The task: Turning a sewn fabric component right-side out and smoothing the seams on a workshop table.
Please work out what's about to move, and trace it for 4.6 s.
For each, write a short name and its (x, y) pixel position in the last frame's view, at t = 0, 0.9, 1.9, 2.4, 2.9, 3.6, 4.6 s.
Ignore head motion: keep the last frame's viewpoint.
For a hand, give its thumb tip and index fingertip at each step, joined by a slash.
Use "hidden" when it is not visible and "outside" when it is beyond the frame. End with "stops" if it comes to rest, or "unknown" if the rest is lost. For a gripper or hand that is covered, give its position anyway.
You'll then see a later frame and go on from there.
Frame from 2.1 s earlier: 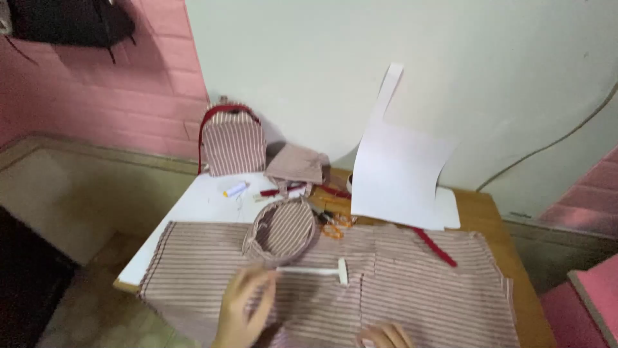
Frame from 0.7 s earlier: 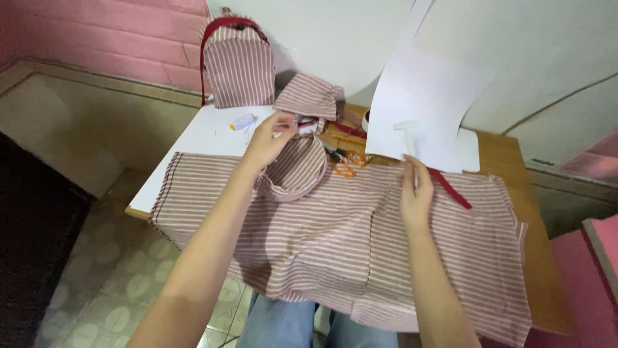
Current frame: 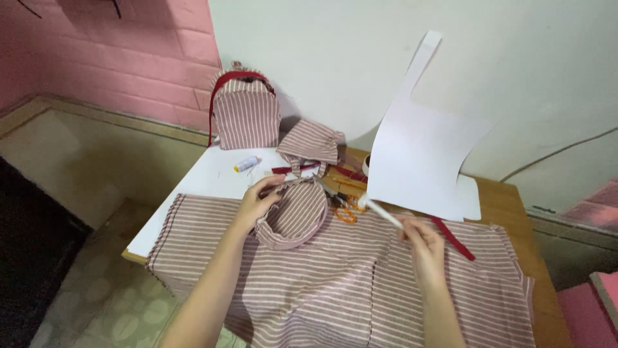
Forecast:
round striped fabric piece: (293, 213) (335, 183) (352, 187) (352, 186) (351, 199) (347, 184) (345, 170)
small white mallet: (382, 214) (357, 244) stops
left hand: (283, 195)/(284, 176) (309, 172)/(313, 156) (326, 197)/(327, 174) (329, 198)/(321, 192) (320, 176)/(329, 169) (326, 183)/(320, 170) (320, 184)/(317, 180)
right hand: (406, 222)/(401, 217) (359, 205)/(363, 193) (371, 210)/(383, 194) (378, 199)/(388, 186) (363, 205)/(373, 186) (361, 210)/(374, 185) (359, 214)/(391, 175)

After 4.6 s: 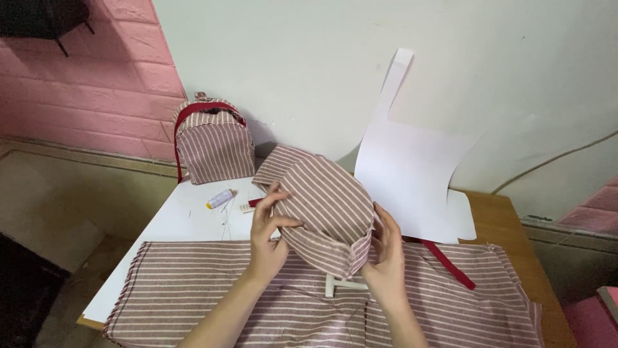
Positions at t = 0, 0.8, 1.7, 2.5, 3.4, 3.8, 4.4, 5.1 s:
round striped fabric piece: (323, 215) (337, 219) (342, 221) (331, 226) (340, 224) (336, 222) (337, 231) (333, 236)
left hand: (301, 225)/(296, 222) (302, 223)/(292, 193) (301, 240)/(302, 193) (293, 217)/(296, 194) (312, 233)/(299, 195) (302, 225)/(298, 198) (302, 219)/(298, 195) (307, 226)/(303, 200)
right hand: (347, 256)/(378, 209) (363, 235)/(373, 219) (369, 231)/(371, 218) (350, 241)/(352, 215) (361, 233)/(367, 224) (361, 238)/(367, 220) (390, 232)/(371, 216) (370, 230)/(373, 212)

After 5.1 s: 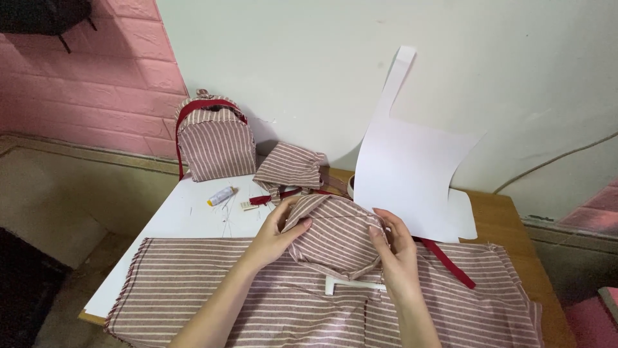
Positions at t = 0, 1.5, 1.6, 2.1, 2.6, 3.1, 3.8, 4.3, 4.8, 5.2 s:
round striped fabric piece: (334, 235) (340, 241) (341, 241) (333, 229) (335, 238) (339, 237) (347, 227) (368, 219) (361, 231) (361, 232)
left hand: (308, 224)/(304, 198) (316, 232)/(314, 206) (316, 233)/(314, 206) (306, 223)/(302, 198) (311, 229)/(308, 203) (311, 240)/(313, 209) (316, 237)/(309, 206) (360, 223)/(366, 207) (352, 237)/(354, 229) (353, 240)/(353, 232)
right hand: (372, 229)/(374, 211) (372, 232)/(376, 212) (372, 233)/(377, 215) (371, 231)/(370, 208) (363, 238)/(372, 210) (367, 241)/(381, 221) (381, 227)/(388, 210) (384, 244)/(403, 215) (371, 243)/(382, 215) (371, 242)/(383, 217)

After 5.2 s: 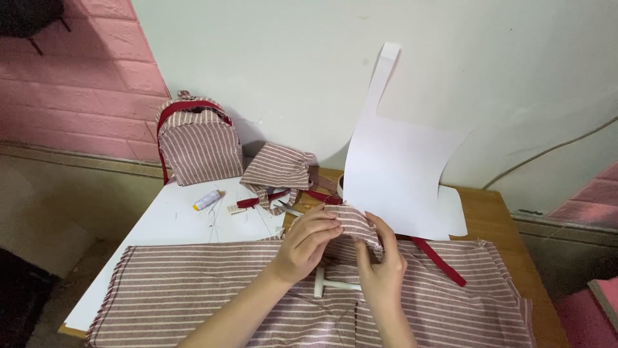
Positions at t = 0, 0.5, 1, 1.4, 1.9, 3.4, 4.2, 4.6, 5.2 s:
round striped fabric piece: (348, 232) (356, 217) (347, 228) (343, 230) (346, 232) (347, 218) (357, 213) (341, 220) (346, 212)
left hand: (340, 241)/(340, 233) (313, 209)/(335, 204) (321, 225)/(325, 199) (326, 218)/(327, 196) (321, 225)/(327, 204) (324, 227)/(319, 187) (327, 231)/(318, 199) (316, 219)/(312, 192) (317, 219)/(307, 199)
right hand: (358, 241)/(369, 216) (346, 250)/(347, 233) (388, 217)/(397, 199) (372, 232)/(388, 202) (375, 233)/(394, 219) (358, 236)/(367, 220) (370, 232)/(385, 215) (338, 246)/(363, 222) (349, 235)/(365, 221)

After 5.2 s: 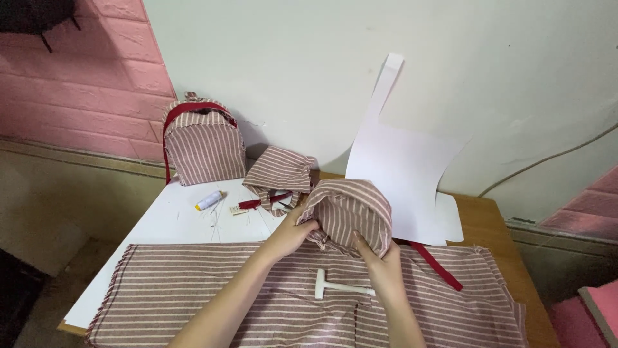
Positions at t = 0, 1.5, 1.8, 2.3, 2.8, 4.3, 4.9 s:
round striped fabric piece: (348, 217) (349, 242) (351, 247) (348, 256) (344, 258) (358, 208) (358, 214)
left hand: (319, 223)/(309, 203) (325, 216)/(329, 202) (325, 220)/(330, 208) (328, 235)/(336, 217) (326, 234)/(331, 217) (327, 218)/(318, 183) (331, 224)/(324, 188)
right hand: (351, 240)/(366, 226) (380, 232)/(373, 222) (368, 238)/(379, 214) (367, 249)/(377, 228) (367, 253)/(373, 228) (404, 225)/(421, 206) (403, 226)/(406, 224)

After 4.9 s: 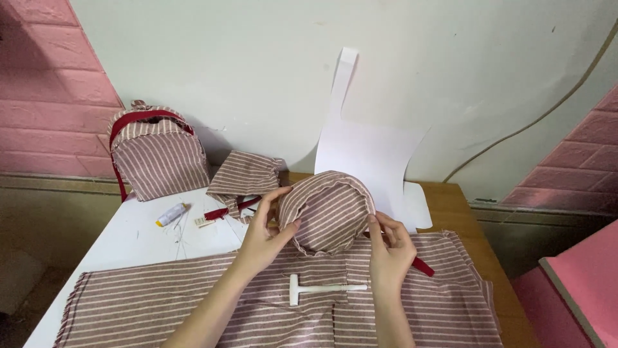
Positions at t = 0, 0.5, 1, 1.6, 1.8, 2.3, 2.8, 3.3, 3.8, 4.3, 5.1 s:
round striped fabric piece: (326, 213) (323, 211) (317, 209) (303, 204) (304, 201) (332, 215) (328, 215) (322, 218) (329, 209) (338, 208) (353, 202)
left hand: (299, 225)/(290, 190) (296, 225)/(288, 190) (292, 226)/(284, 190) (277, 219)/(268, 187) (277, 211)/(265, 185) (298, 219)/(289, 193) (294, 224)/(291, 199) (285, 218)/(289, 204) (290, 217)/(291, 205) (302, 224)/(298, 209) (303, 225)/(305, 206)
right hand: (371, 220)/(374, 217) (371, 218)/(378, 208) (383, 218)/(380, 217) (407, 218)/(402, 221) (400, 217)/(395, 216) (331, 240)/(348, 215) (324, 237)/(333, 220) (320, 240)/(327, 223) (333, 227)/(355, 215) (345, 223)/(358, 210) (357, 222)/(370, 209)

